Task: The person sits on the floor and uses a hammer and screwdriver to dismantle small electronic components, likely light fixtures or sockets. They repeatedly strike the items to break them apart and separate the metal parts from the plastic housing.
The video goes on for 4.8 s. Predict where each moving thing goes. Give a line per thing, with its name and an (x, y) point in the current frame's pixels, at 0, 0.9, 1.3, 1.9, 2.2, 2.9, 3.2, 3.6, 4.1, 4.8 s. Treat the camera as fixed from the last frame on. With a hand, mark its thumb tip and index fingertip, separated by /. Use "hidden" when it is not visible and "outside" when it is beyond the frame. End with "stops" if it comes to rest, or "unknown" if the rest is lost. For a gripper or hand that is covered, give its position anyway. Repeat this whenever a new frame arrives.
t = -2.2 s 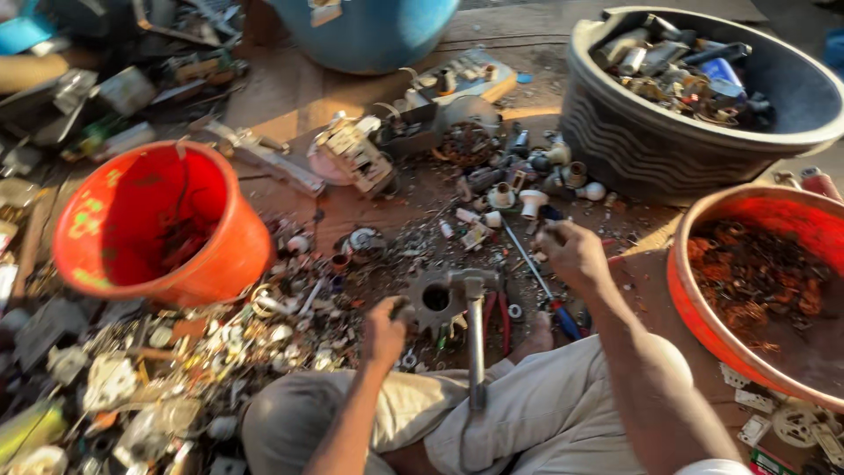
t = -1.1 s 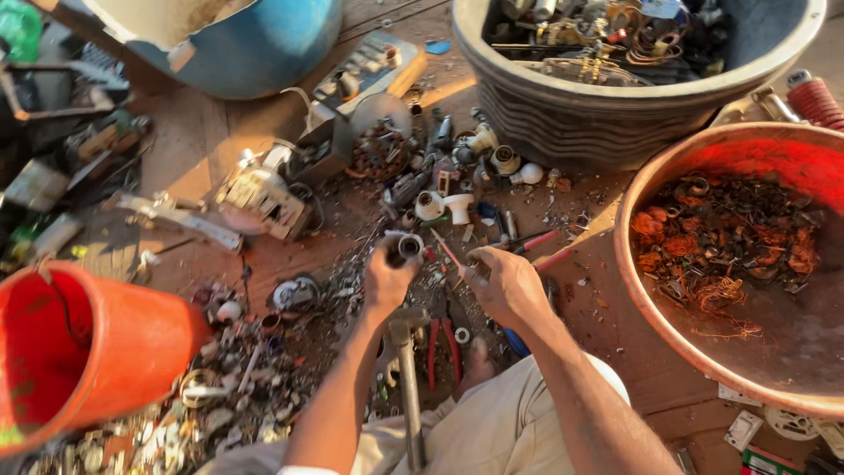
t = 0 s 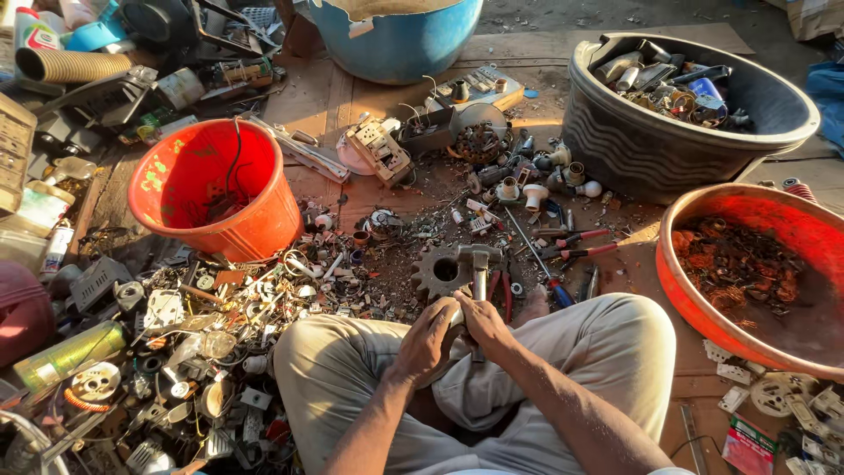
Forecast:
steel hammer with dark grip: (480, 288) (478, 299) (484, 281) (458, 255) (450, 267) (471, 277) (455, 277) (451, 266) (459, 262) (494, 286)
small round lamp socket: (455, 315) (416, 272) (421, 273) (421, 273) (420, 281) (425, 273) (426, 273) (423, 270) (426, 278) (362, 261)
left hand: (448, 326)/(453, 302) (429, 281)/(410, 266) (426, 281)/(416, 265) (423, 281)/(418, 269) (423, 285)/(417, 273) (430, 282)/(420, 260) (429, 291)/(419, 266) (428, 286)/(417, 266) (428, 289)/(416, 276) (377, 271)/(368, 257)
right hand: (460, 293)/(453, 314) (470, 289)/(484, 289) (474, 290)/(478, 283) (455, 279)/(462, 249) (452, 283)/(459, 262) (465, 290)/(470, 280) (455, 297)/(464, 276) (451, 290)/(459, 269) (458, 283)/(466, 258) (486, 282)/(487, 290)

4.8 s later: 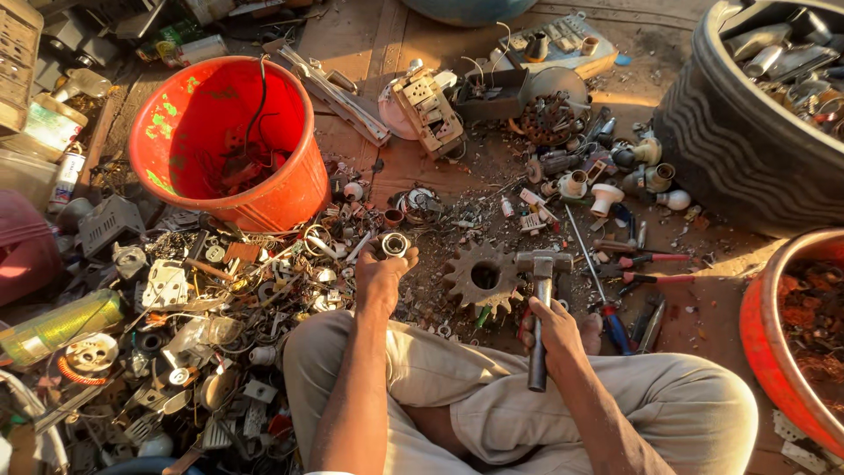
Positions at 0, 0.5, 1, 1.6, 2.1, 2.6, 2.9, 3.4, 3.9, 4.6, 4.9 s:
steel hammer with dark grip: (542, 306) (531, 310) (533, 309) (533, 309) (532, 305) (536, 310) (530, 306) (497, 290) (494, 291) (498, 288) (490, 294)
small round lamp socket: (393, 245) (432, 271) (435, 269) (429, 263) (435, 267) (441, 271) (444, 273) (448, 268) (447, 267) (452, 271) (445, 279)
left hand: (408, 260)/(399, 242) (444, 275)/(439, 258) (427, 280)/(435, 258) (430, 273)/(427, 252) (419, 272)/(417, 274) (431, 281)/(428, 278) (443, 272)/(442, 269) (454, 265)/(458, 263) stops
right hand: (532, 298)/(532, 306) (521, 302)/(520, 306) (521, 302)/(520, 306) (521, 301)/(522, 305) (522, 297)/(520, 302) (524, 300)/(523, 304) (517, 301)/(518, 303) (493, 314)/(506, 284) stops

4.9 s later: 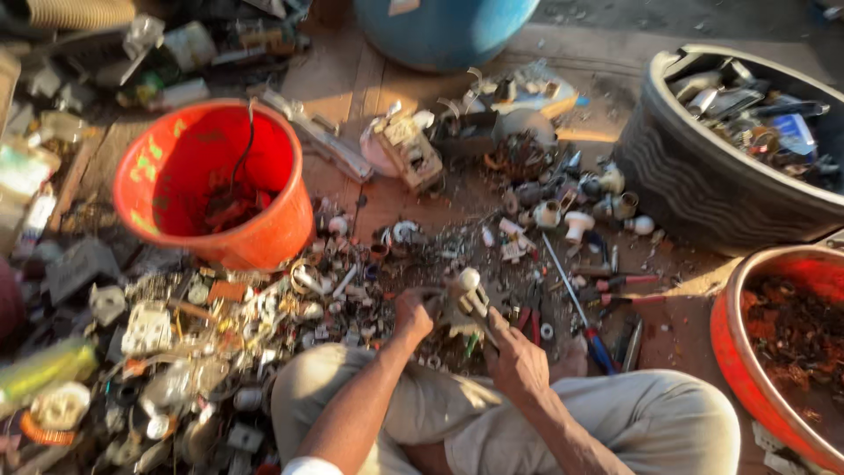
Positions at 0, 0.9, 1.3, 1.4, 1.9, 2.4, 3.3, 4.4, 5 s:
steel hammer with dark grip: (480, 314) (497, 305) (481, 299) (479, 297) (472, 298) (500, 320) (496, 326) stops
small round lamp socket: (433, 301) (439, 288) (439, 287) (438, 285) (439, 285) (442, 278) (470, 334) (473, 336) (443, 292)
left hand: (443, 288)/(446, 282) (440, 285)/(441, 281) (438, 286)/(440, 283) (439, 285)/(439, 284) (435, 285)/(438, 283) (444, 277)/(444, 274) (468, 335)/(476, 328) (469, 340)/(469, 326) (444, 291)/(444, 282)
right hand: (485, 338)/(493, 300) (490, 327)/(503, 293) (483, 322)/(490, 286) (485, 321)/(492, 286) (483, 319)/(488, 288) (495, 326)/(507, 315) (491, 341)/(487, 324) (480, 334)/(473, 337) (489, 319)/(491, 320)

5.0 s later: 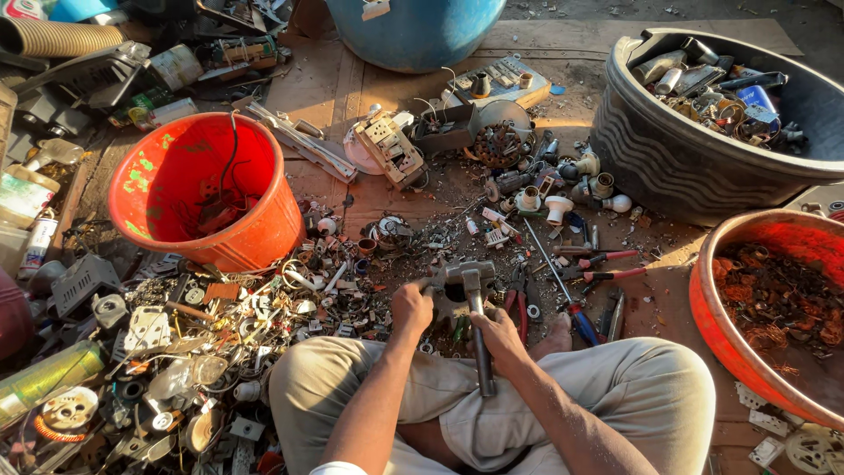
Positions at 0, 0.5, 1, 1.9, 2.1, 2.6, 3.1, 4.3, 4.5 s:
steel hammer with dark grip: (476, 317) (480, 313) (495, 308) (493, 307) (494, 307) (493, 308) (492, 307) (494, 307) (483, 292)
left hand: (430, 290)/(429, 281) (431, 286)/(431, 280) (462, 290)/(459, 291) (431, 299)/(425, 298) (422, 301)/(416, 297) (422, 293)/(405, 301) (443, 291)/(437, 288) (429, 303)/(424, 304) (431, 302)/(429, 303)

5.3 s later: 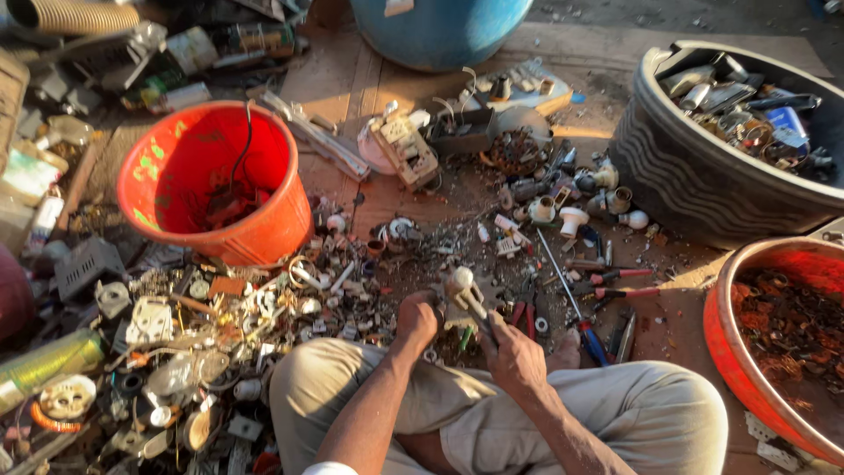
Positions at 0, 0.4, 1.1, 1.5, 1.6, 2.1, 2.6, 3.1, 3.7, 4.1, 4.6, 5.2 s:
steel hammer with dark grip: (476, 311) (496, 316) (492, 343) stops
red-handled long-nose pliers: (524, 311) (524, 311) (524, 311) (524, 311) (524, 311) (524, 311) (524, 311) (524, 311) (525, 313) (528, 314) (465, 354) (448, 366)
small round lamp socket: (435, 309) (429, 291) (462, 326) (450, 343) (433, 358) (462, 351) (451, 357) (458, 354) (448, 347) (440, 334) (415, 321) (418, 339)
left hand: (438, 303)/(440, 299) (434, 287)/(432, 289) (462, 333)/(466, 322) (436, 326)/(443, 334) (430, 325)/(444, 334) (452, 341)/(459, 338) (439, 347)/(445, 348) (447, 338)/(460, 341) (447, 337)/(448, 336) (434, 329)/(437, 328) (407, 315)/(414, 313) (413, 322)/(419, 318)
right hand: (480, 335)/(491, 309) (494, 327)/(494, 328) (473, 329)/(467, 323) (468, 341)/(460, 334) (474, 339)/(464, 331) (477, 342)/(470, 340) (459, 357)/(466, 350) (464, 343)/(461, 339) (525, 304)/(537, 314) (531, 321)/(530, 327) (480, 401)/(458, 359) (457, 411)/(461, 399)

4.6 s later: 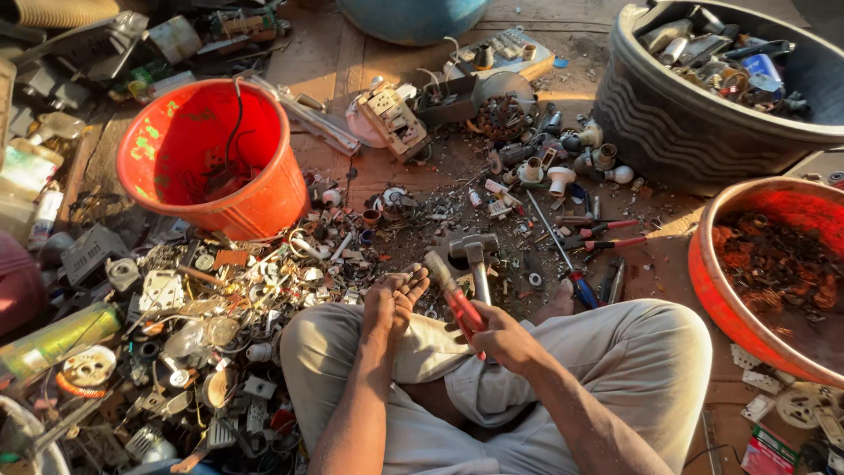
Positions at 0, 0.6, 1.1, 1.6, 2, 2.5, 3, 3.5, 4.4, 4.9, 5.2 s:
red-handled long-nose pliers: (458, 302) (443, 316) (438, 316) (435, 317) (435, 318) (442, 355) (438, 324) (482, 306) (556, 274) (572, 276) (566, 273)
small round lamp socket: (410, 281) (414, 297) (418, 293) (415, 288) (420, 289) (371, 265) (409, 289) hidden hidden hidden (470, 266)
left hand: (402, 276)/(409, 274) (409, 281)/(414, 277) (399, 274)/(421, 277) (395, 276)/(414, 274) (407, 274)/(415, 274) (364, 254)/(370, 260) (400, 265)/(411, 278) (326, 261)/(349, 260) (387, 307)/(386, 315) (412, 298)/(410, 299) (472, 247)/(477, 252)
right hand: (474, 343)/(452, 309) (454, 355)/(457, 345) (448, 353)/(454, 342) (444, 355)/(440, 345) (439, 355)/(442, 345) (445, 394)/(443, 368) (450, 370)/(446, 350) (480, 346)/(477, 317) (554, 321)/(557, 310) (560, 318)/(558, 303) (551, 318)/(553, 303)

